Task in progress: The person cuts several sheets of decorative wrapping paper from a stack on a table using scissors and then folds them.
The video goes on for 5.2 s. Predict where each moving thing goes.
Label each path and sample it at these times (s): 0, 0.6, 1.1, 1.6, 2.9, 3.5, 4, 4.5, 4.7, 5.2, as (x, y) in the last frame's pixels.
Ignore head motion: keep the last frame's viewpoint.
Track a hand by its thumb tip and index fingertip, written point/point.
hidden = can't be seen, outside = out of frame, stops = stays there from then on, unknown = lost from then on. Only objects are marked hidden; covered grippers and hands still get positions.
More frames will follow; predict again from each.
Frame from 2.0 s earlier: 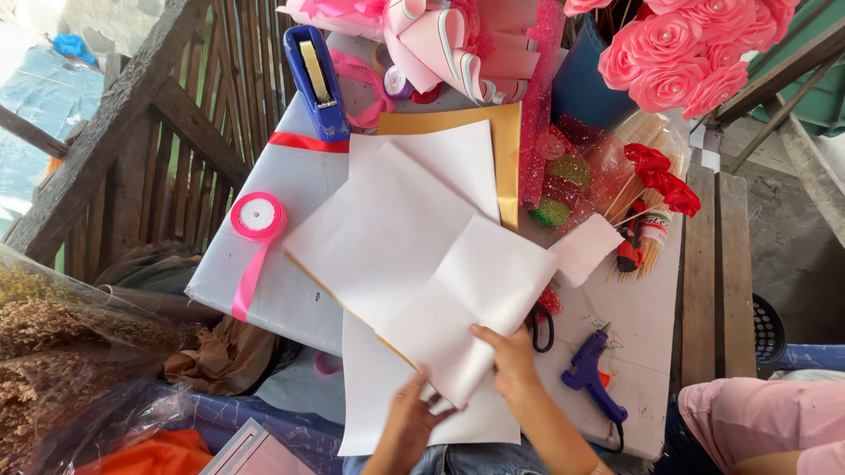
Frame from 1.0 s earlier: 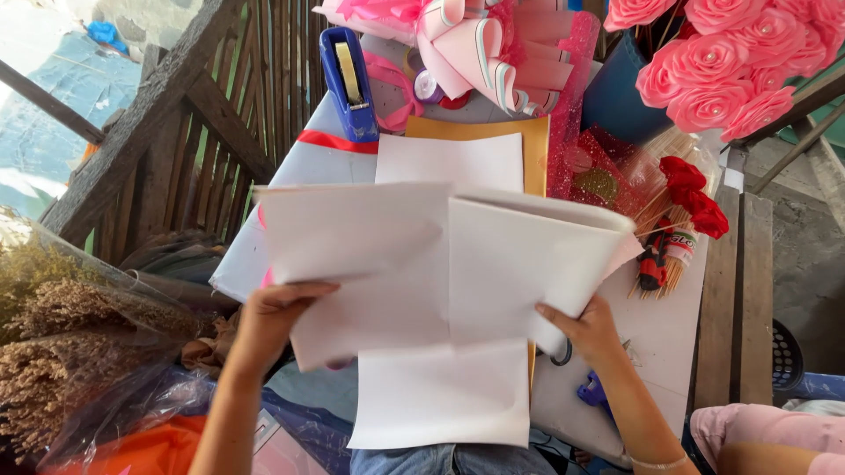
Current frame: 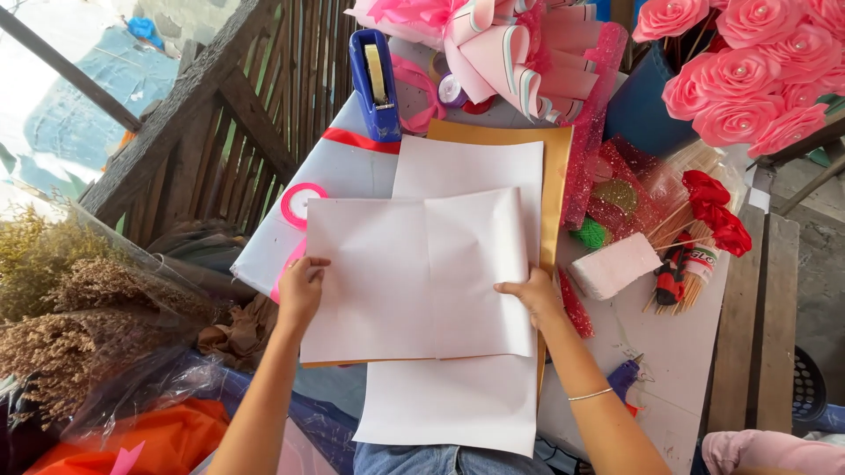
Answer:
black-handled scissors: (580, 342) (580, 342) (580, 342) (580, 342) (570, 324) (530, 418) (523, 369) (519, 362) (519, 349) (512, 321)
creased white and gold wrapping paper: (416, 277) (396, 266) (394, 261) (391, 260) (382, 264) (383, 264) (376, 266) (373, 276) stops
left hand: (322, 273)/(328, 264) (393, 260)/(397, 257) (412, 257)/(409, 258) (414, 259)/(411, 236) (467, 320)/(471, 275) (469, 322)/(472, 274) (465, 320)/(466, 273) (457, 324)/(466, 280) stops
right hand: (493, 288)/(510, 266) (471, 275)/(490, 253) (475, 268)/(506, 216) (473, 270)/(484, 226) (554, 350)/(572, 351) (531, 418)/outside (525, 376)/(477, 401) (527, 384)/(498, 410) (524, 377)/(498, 402) (518, 353)/(496, 381)

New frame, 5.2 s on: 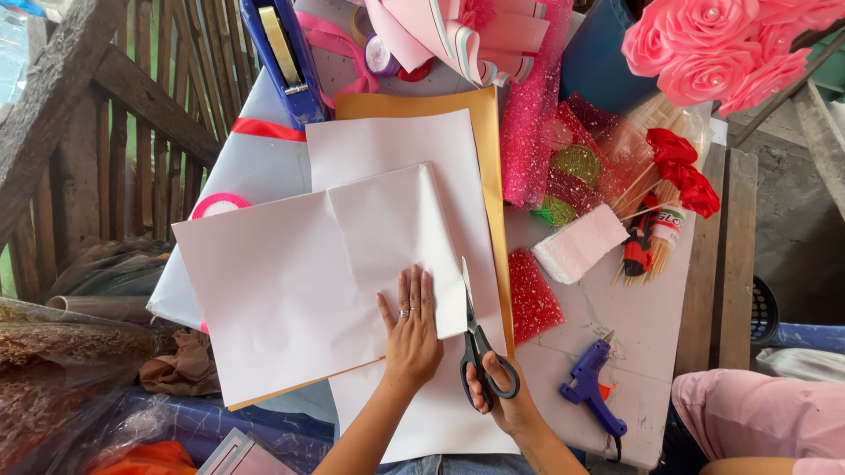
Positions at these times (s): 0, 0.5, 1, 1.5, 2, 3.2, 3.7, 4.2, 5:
black-handled scissors: (475, 336) (462, 156) (553, 296) (573, 355) stops
creased white and gold wrapping paper: (321, 284) (322, 252) (349, 269) (530, 220) (686, 251) (529, 334) (542, 322) stops
white and gold wrapping paper sheets: (459, 224) (459, 224) (459, 224) (459, 224) (385, 262) (378, 252) (371, 248) (387, 251) (394, 254)
long white and gold wrapping paper: (494, 198) (494, 198) (494, 198) (494, 198) (472, 196) (479, 180) (475, 196) (481, 215) (480, 217)
left hand: (423, 326)/(425, 274) (428, 322)/(426, 271) (428, 343)/(429, 274) (511, 319)/(479, 254) (484, 306)/(491, 256) (481, 274)/(469, 241) (452, 290)/(445, 241) (448, 265)/(441, 243) (464, 257)/(449, 261)
right hand: (488, 350)/(469, 378) (455, 180)/(447, 208) (532, 330)/(555, 316) (594, 251)/(581, 210) (640, 301)/(674, 276) (486, 326)/(471, 333) (452, 281)/(457, 257) (484, 246)/(493, 237) (449, 274)/(454, 274)

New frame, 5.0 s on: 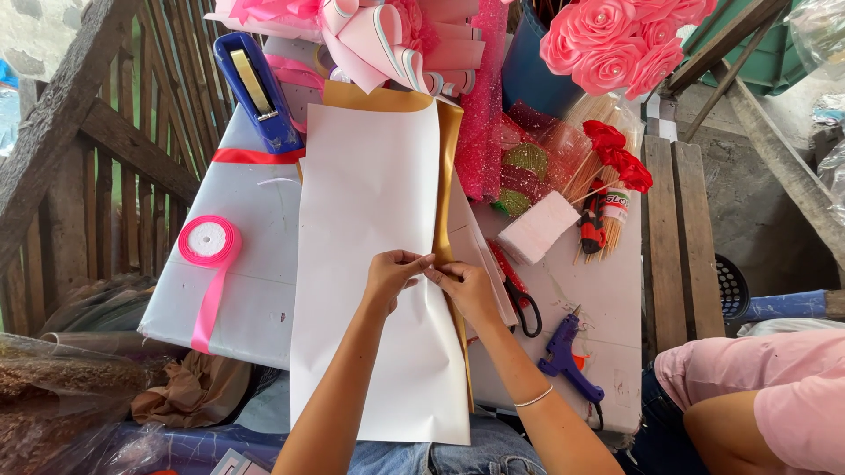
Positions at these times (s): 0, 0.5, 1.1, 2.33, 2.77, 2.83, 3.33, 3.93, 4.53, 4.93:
white and gold wrapping paper sheets: (372, 264) (372, 267) (364, 260) (449, 280) (475, 273) (499, 266) (538, 192) (386, 287) (378, 297) (377, 286)
long white and gold wrapping paper: (446, 218) (445, 221) (442, 213) (444, 238) stops
left hand: (435, 256)/(424, 263) (432, 256)/(423, 263) (419, 261)/(428, 252) (493, 229)/(462, 175) (396, 280)/(389, 244) (402, 285)/(394, 248) (381, 289)/(399, 273) (310, 380)/(311, 345) (307, 381)/(312, 383) (332, 389)/(285, 347)
right hand: (422, 271)/(428, 272) (422, 268)/(427, 271) (428, 270)/(427, 266) (485, 205)/(494, 216) (535, 219)/(541, 214) (566, 197)/(573, 191) (726, 30)/(694, 8) (473, 284)/(462, 259) (473, 325)/(475, 305) (472, 320)/(476, 318)

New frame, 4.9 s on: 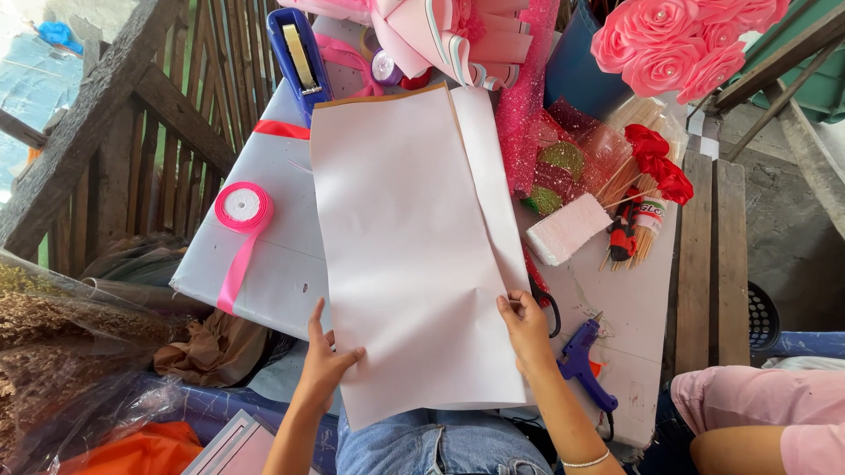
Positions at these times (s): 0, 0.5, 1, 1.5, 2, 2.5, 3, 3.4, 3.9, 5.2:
white and gold wrapping paper sheets: (409, 257) (412, 258) (411, 260) (416, 278) (383, 210) (390, 246) (400, 275) (410, 314) (398, 304) (381, 246)
left hand: (359, 347)/(317, 304) (351, 328)/(358, 320) (345, 326)/(348, 314) (281, 341)/(317, 348) (311, 274)/(321, 287) (370, 310)/(363, 294) (407, 361)/(377, 335) (331, 319)/(331, 298) (343, 316)/(353, 296) (444, 331)/(430, 260)
right hand: (498, 301)/(502, 300) (502, 306)/(504, 282) (522, 333)/(489, 308) (538, 286)/(537, 298) (463, 169)/(466, 176) (441, 277)/(479, 250) (454, 307)/(482, 270) (463, 327)/(476, 281) (441, 304)/(465, 282) (437, 270)/(457, 241)

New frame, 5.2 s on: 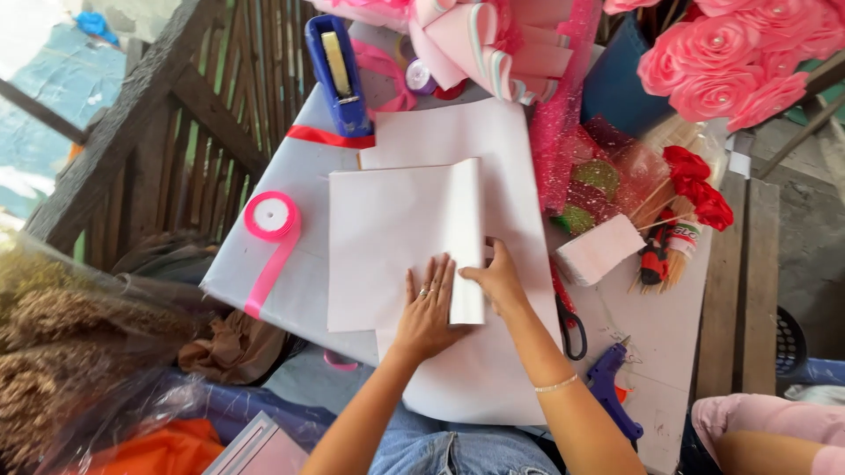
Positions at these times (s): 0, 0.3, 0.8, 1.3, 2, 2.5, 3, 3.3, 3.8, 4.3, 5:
black-handled scissors: (569, 323) (570, 311) (577, 319) (586, 425) (489, 365) (493, 342) (488, 177) (546, 266) (594, 357) stops
white and gold wrapping paper sheets: (403, 247) (411, 251) (403, 271) (395, 281) (400, 273) (405, 254) (405, 230) (399, 235) (479, 235) (653, 267) (662, 281)
long white and gold wrapping paper: (502, 224) (502, 224) (502, 224) (502, 224) (502, 224) (502, 224) (502, 224) (502, 224) (502, 224) (465, 261) (471, 256)
left hand: (465, 336)/(453, 264) (451, 313)/(454, 264) (443, 294)/(435, 273) (434, 323)/(446, 261) (429, 315)/(440, 265) (433, 310)/(443, 268) (434, 316)/(445, 265) (429, 317)/(434, 268) (470, 337)/(499, 279) (390, 268)/(362, 243) (401, 232)/(382, 220)
right hand: (459, 273)/(480, 244) (567, 330)/(572, 327) (574, 346)/(584, 336) (555, 420)/(547, 419) (501, 363)/(453, 397) (499, 353)/(482, 390) (477, 190)/(472, 221) (527, 306)/(552, 302) (558, 306)/(574, 281) (663, 324)/(686, 286) (657, 342)/(658, 318)

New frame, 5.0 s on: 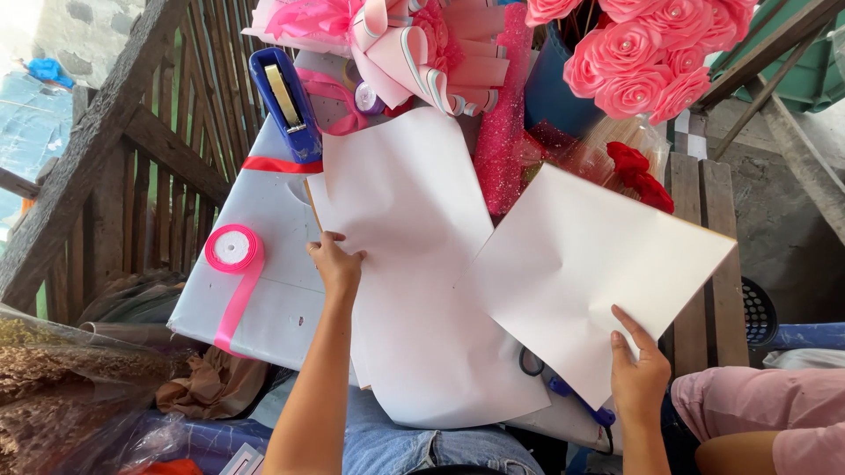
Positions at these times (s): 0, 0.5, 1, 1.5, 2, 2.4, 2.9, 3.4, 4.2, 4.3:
white and gold wrapping paper sheets: (598, 277) (593, 279) (593, 278) (602, 270) (463, 282) (460, 339) stops
long white and gold wrapping paper: (416, 270) (430, 272) (433, 267) (319, 275) (240, 237) (340, 159) (291, 174) (373, 230) (405, 290) (417, 278)
left hand: (363, 250)/(342, 240) (386, 252)/(342, 231) (394, 235)/(376, 229) (262, 275)/(266, 272) (225, 284)/(207, 259) (234, 264)/(217, 200) (208, 185)/(240, 130) (258, 260)/(232, 229) (323, 365)/(329, 360) (322, 352)/(328, 350)
right hand: (616, 335)/(615, 311) (613, 334)/(612, 309) (613, 336)/(613, 311) (614, 332)/(627, 311) (470, 360)/(486, 316) (350, 275)/(351, 258) (297, 219)/(296, 188) (460, 275)/(462, 277) (483, 358)/(477, 353) (482, 346)/(481, 342)

